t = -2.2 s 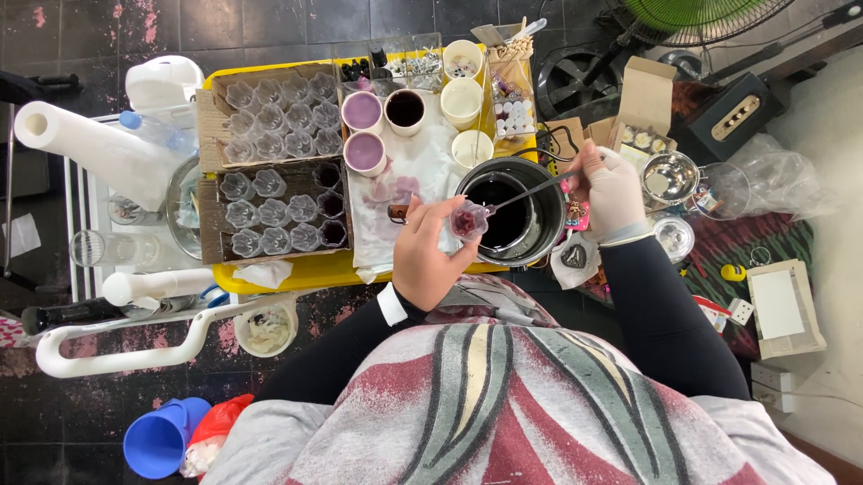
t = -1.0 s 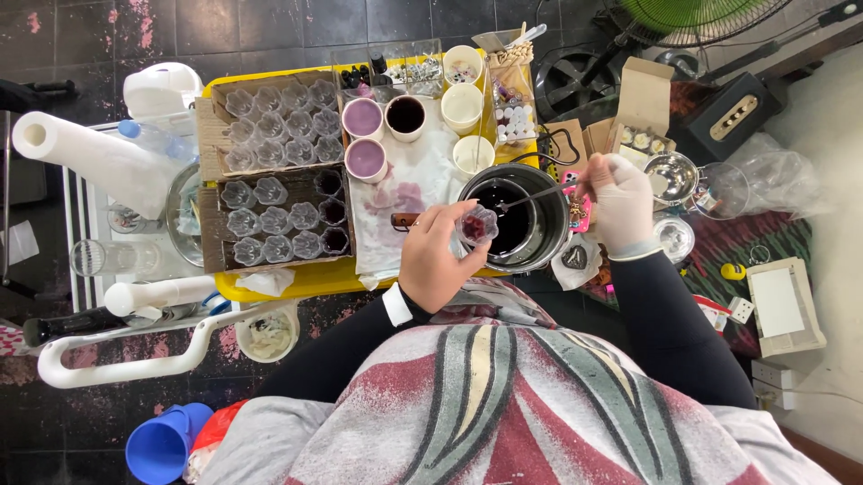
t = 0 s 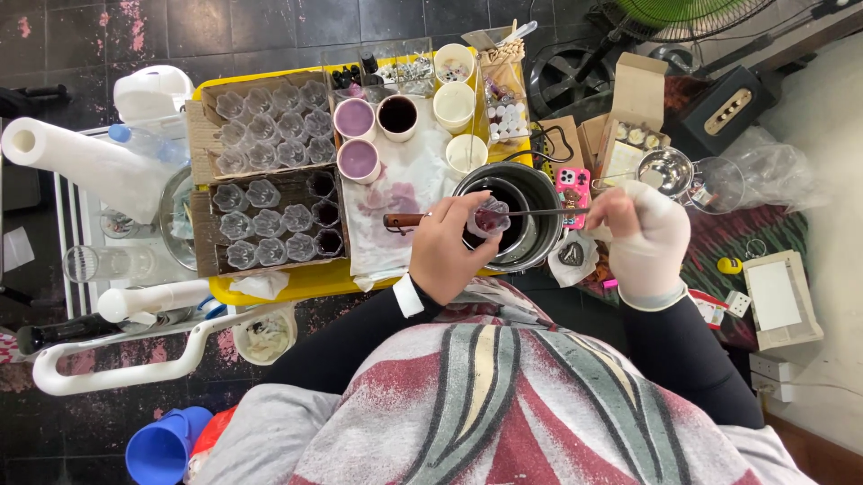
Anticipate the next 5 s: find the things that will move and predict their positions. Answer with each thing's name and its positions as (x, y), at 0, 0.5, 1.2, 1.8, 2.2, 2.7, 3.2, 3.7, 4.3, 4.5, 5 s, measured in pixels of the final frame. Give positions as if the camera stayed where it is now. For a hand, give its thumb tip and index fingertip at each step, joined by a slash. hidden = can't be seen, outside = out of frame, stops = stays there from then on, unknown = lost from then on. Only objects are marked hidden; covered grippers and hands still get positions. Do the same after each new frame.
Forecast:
clear flower-shaped plastic mold cup: (488, 217) (470, 218) (468, 221) (470, 218) (455, 220) (472, 219) (467, 218) (461, 219) (482, 221) (487, 220) (472, 221)
long thin metal spoon: (543, 213) (536, 201) (553, 187) (562, 192) (520, 207) (551, 192) (558, 189) (524, 206) (545, 199) (545, 212) (533, 205)
left hand: (495, 238)/(485, 195) (478, 235)/(461, 196) (472, 240)/(466, 197) (478, 237)/(461, 196) (464, 236)/(446, 198) (476, 235)/(470, 195) (475, 235)/(460, 195) (469, 236)/(452, 198) (488, 238)/(483, 197) (493, 238)/(481, 198) (480, 238)/(461, 205)
right hand: (614, 193)/(598, 217) (593, 173)/(578, 188) (648, 146)/(622, 172) (664, 168)/(634, 190) (570, 161)/(556, 185) (643, 144)/(618, 176) (644, 167)/(626, 184) (565, 166)/(554, 188) (626, 161)/(606, 189) (616, 226)/(601, 225) (583, 172)/(569, 189)

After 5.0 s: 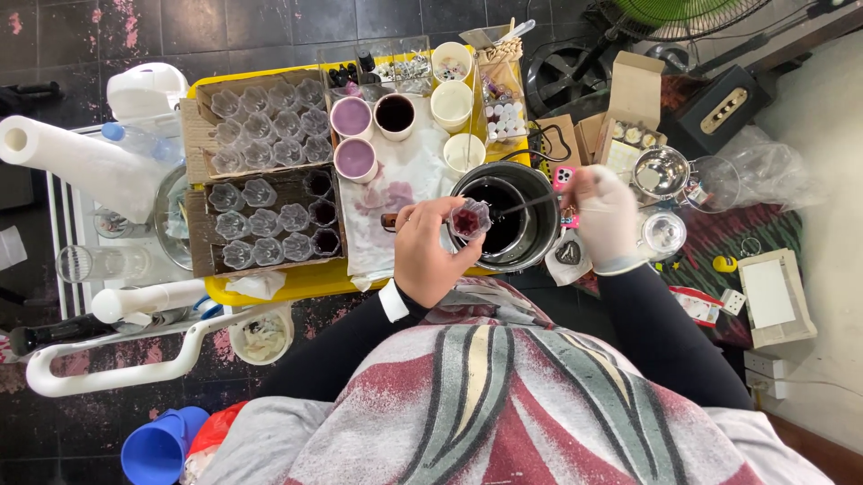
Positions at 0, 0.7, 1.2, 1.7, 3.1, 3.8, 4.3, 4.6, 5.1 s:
clear flower-shaped plastic mold cup: (469, 220) (474, 218) (483, 223) (484, 222) (491, 231) stops
long thin metal spoon: (530, 203) (554, 192) (541, 223) (524, 237) (538, 225) (542, 222) (542, 228) (545, 235) (544, 222)
left hand: (478, 237)/(458, 204) (475, 235)/(467, 187) (492, 240)/(477, 193) (493, 239)/(476, 194) (497, 250)/(478, 205) stops
right hand: (581, 170)/(566, 187) (645, 140)/(622, 172) (575, 242)/(593, 224) (529, 289)/(545, 265) (584, 262)/(592, 231) (583, 257)/(590, 229) (569, 260)/(586, 242) (579, 279)/(590, 252) (589, 254)/(604, 238)

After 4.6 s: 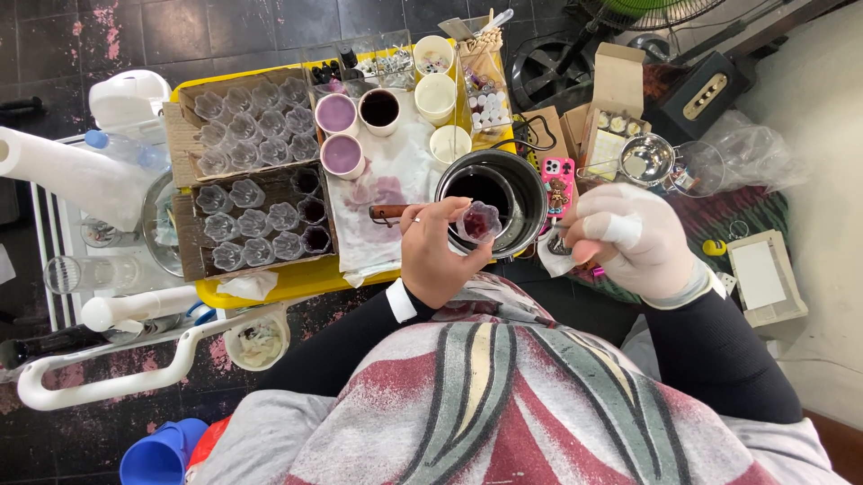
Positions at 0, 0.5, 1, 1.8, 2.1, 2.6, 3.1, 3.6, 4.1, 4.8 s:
clear flower-shaped plastic mold cup: (477, 224) (474, 223) (467, 220) (463, 228) (459, 232) (459, 235) (456, 229) (456, 219) (451, 206) (444, 198)
long thin metal spoon: (529, 222) (526, 210) (508, 230) (498, 262) (498, 258) (496, 269) (494, 279) (497, 258) (492, 225) (455, 237)
left hand: (488, 238)/(464, 202) (482, 238)/(460, 202) (475, 236)/(456, 202) (470, 242)/(453, 209) (469, 242)/(451, 211) (465, 243)/(451, 217) (461, 240)/(447, 211) (462, 228)/(448, 200) (458, 226)/(436, 180) (447, 216)/(429, 177)
right hand: (563, 265)/(573, 237) (571, 239)/(586, 222) (528, 272)/(544, 248) (509, 321)/(515, 297) (503, 318)/(513, 295) (499, 325)/(512, 301) (493, 346)/(513, 325) (501, 324)/(519, 298) (505, 295)/(515, 265) (490, 317)/(489, 283)

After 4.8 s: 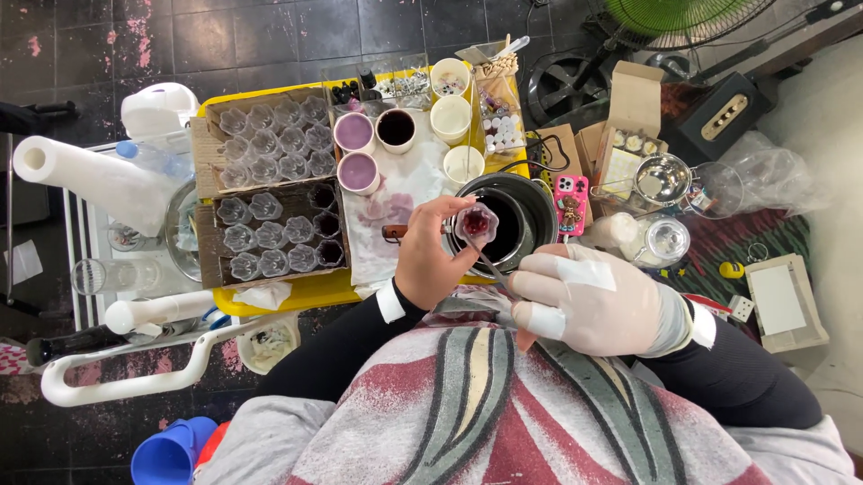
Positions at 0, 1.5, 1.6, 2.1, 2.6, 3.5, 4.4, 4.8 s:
clear flower-shaped plastic mold cup: (476, 224) (471, 233) (470, 233) (473, 233) (472, 235) (468, 230) (482, 232) (488, 251)
long thin metal spoon: (491, 267) (485, 270) (488, 270) (497, 264) (478, 280) (475, 272) (494, 236) (516, 224)
left hand: (477, 240)/(462, 203) (473, 250)/(460, 211) (469, 253)/(457, 209) (477, 253)/(462, 213) (477, 252)/(461, 215) (476, 248)/(456, 210) (484, 250)/(463, 203) (484, 274)/(480, 209)
right hand: (523, 348)/(524, 315) (518, 348)/(522, 312) (522, 348)/(529, 313) (504, 335)/(516, 304) (500, 353)/(504, 327) (476, 343)/(498, 316) (523, 277)/(513, 257) (557, 236)/(554, 213)

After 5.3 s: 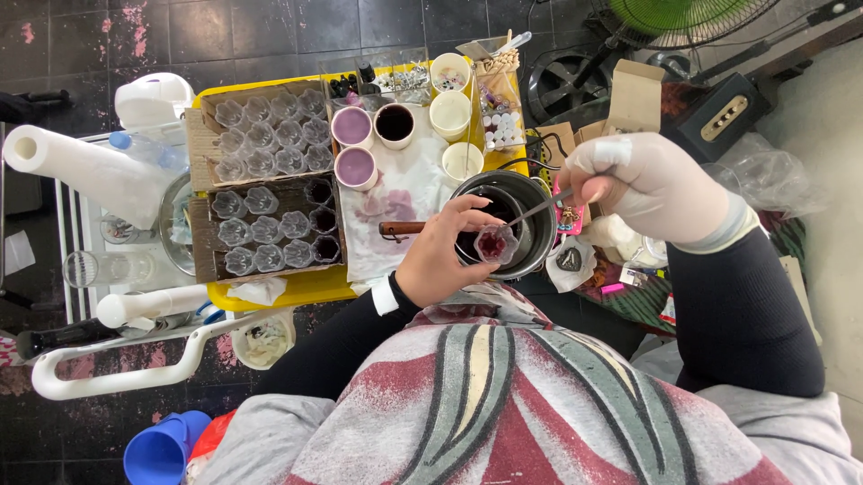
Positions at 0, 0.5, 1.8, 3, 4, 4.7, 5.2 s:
clear flower-shaped plastic mold cup: (495, 244) (495, 243) (497, 240) (463, 229) (468, 219) (457, 216) (450, 216)
long thin metal spoon: (534, 210) (531, 213) (542, 207) (554, 196) (548, 192) (529, 205) (536, 200)
left hand: (492, 267)/(484, 202) (495, 267)/(482, 202) (499, 265)/(480, 200) (472, 247)/(448, 209) (473, 237)/(459, 189) (467, 232)/(439, 192) (458, 230)/(440, 192)
right hand: (578, 190)/(572, 183) (568, 209)/(563, 191) (597, 204)/(597, 198) (657, 173)/(631, 191) (647, 146)/(622, 172) (590, 169)/(574, 187) (612, 149)/(594, 174)

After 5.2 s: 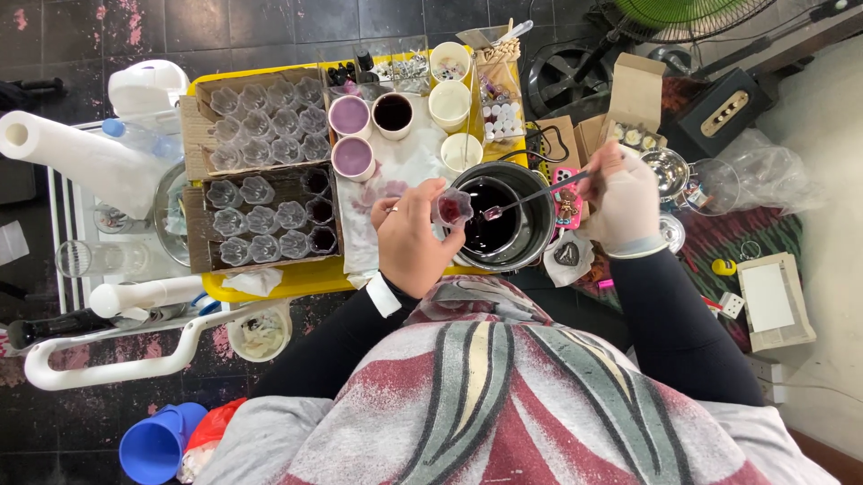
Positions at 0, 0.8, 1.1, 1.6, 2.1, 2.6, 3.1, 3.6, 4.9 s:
clear flower-shaped plastic mold cup: (452, 207) (461, 208) (455, 209) (461, 207) (475, 214) (458, 208) (456, 204) (476, 212) (478, 210)
long thin metal spoon: (538, 194) (544, 195) (518, 205) (544, 188) (540, 193) (518, 200) (541, 191) (533, 199) (526, 200)
left hand: (458, 223)/(442, 183) (469, 225)/(448, 186) (462, 224)/(438, 185) (458, 221)/(455, 183) (481, 230)/(465, 186) (469, 224)/(443, 184) (453, 218)/(447, 176) (483, 229)/(464, 181) (483, 232)/(471, 179)
right hand: (616, 143)/(597, 169) (613, 160)/(591, 185) (556, 162)/(546, 186) (633, 134)/(609, 162) (624, 189)/(606, 193) (560, 165)/(549, 185) (618, 140)/(599, 166) (606, 192)/(592, 200) (570, 188)/(565, 202)

